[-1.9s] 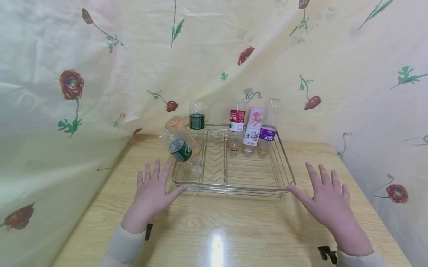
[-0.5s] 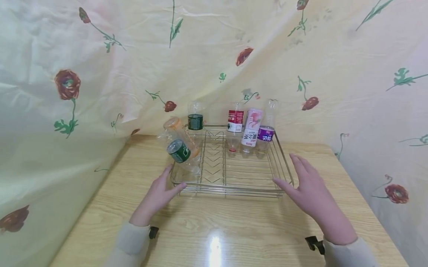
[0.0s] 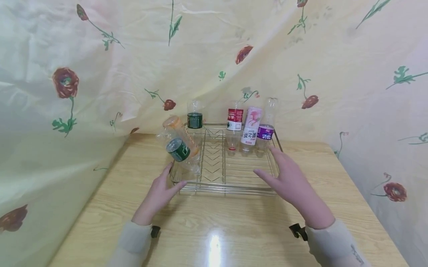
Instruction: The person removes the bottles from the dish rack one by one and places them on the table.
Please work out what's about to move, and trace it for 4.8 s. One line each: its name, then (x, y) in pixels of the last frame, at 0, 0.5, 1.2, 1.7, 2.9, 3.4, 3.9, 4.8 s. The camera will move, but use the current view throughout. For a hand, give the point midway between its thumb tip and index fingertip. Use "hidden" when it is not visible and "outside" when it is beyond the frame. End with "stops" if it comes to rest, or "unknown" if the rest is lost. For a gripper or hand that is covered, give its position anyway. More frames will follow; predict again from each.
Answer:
right hand: (269, 157) (249, 154) (224, 153) (210, 155) (195, 158) (191, 157) (187, 153) (187, 155)

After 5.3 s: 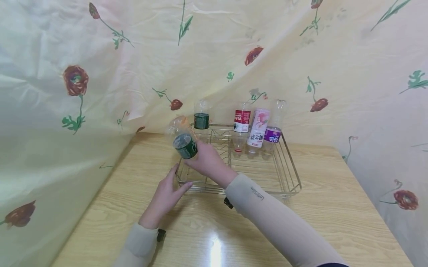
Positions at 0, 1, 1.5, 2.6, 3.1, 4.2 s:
clear bottle with green label: (186, 146) (195, 141) (204, 139) (225, 139) (232, 142) (244, 151)
right hand: (194, 154) (202, 149) (210, 148) (230, 148) (239, 149) (257, 158)

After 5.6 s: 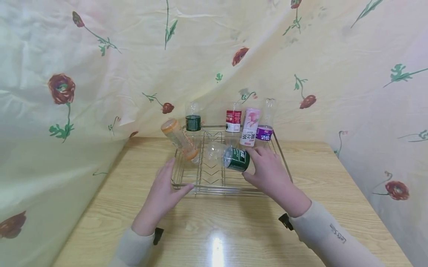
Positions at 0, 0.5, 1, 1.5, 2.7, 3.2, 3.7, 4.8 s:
clear bottle with green label: (235, 159) (234, 164) (231, 168) (227, 173) (223, 175) (216, 171) (210, 171) (187, 162)
left hand: (191, 171) (204, 169) (215, 169) (226, 171) (228, 176) (219, 174) (212, 173) (192, 166)
right hand: (251, 163) (250, 166) (247, 170) (243, 175) (239, 177) (237, 171) (248, 163) (282, 164)

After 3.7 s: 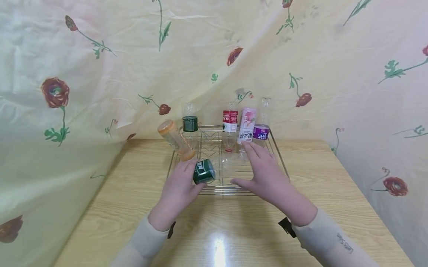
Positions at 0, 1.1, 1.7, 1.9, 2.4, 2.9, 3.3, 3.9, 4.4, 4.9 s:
clear bottle with green label: (206, 171) (183, 162) (170, 159) (166, 159) (155, 158) (149, 157) (145, 158) stops
left hand: (209, 173) (188, 167) (176, 163) (173, 162) (162, 161) (156, 160) (152, 160) (151, 162) stops
right hand: (244, 162) (277, 163) (283, 169) (284, 171) unknown

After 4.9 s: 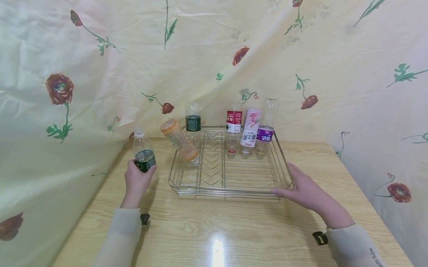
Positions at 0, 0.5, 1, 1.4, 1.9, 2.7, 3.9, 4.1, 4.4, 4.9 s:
left hand: (152, 163) (153, 164) (153, 165) (152, 165) (151, 165) (148, 165) (146, 161) (145, 160) (147, 158) (154, 154)

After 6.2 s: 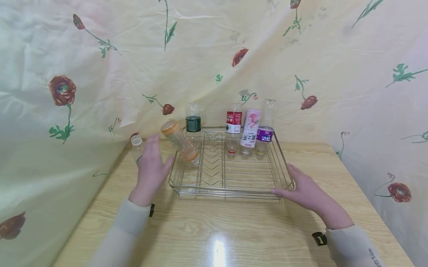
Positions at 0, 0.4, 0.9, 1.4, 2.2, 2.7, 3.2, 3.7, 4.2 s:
left hand: (173, 146) (179, 146) (182, 143) (188, 143) (191, 137) (190, 137) (188, 139) (183, 137) (175, 135)

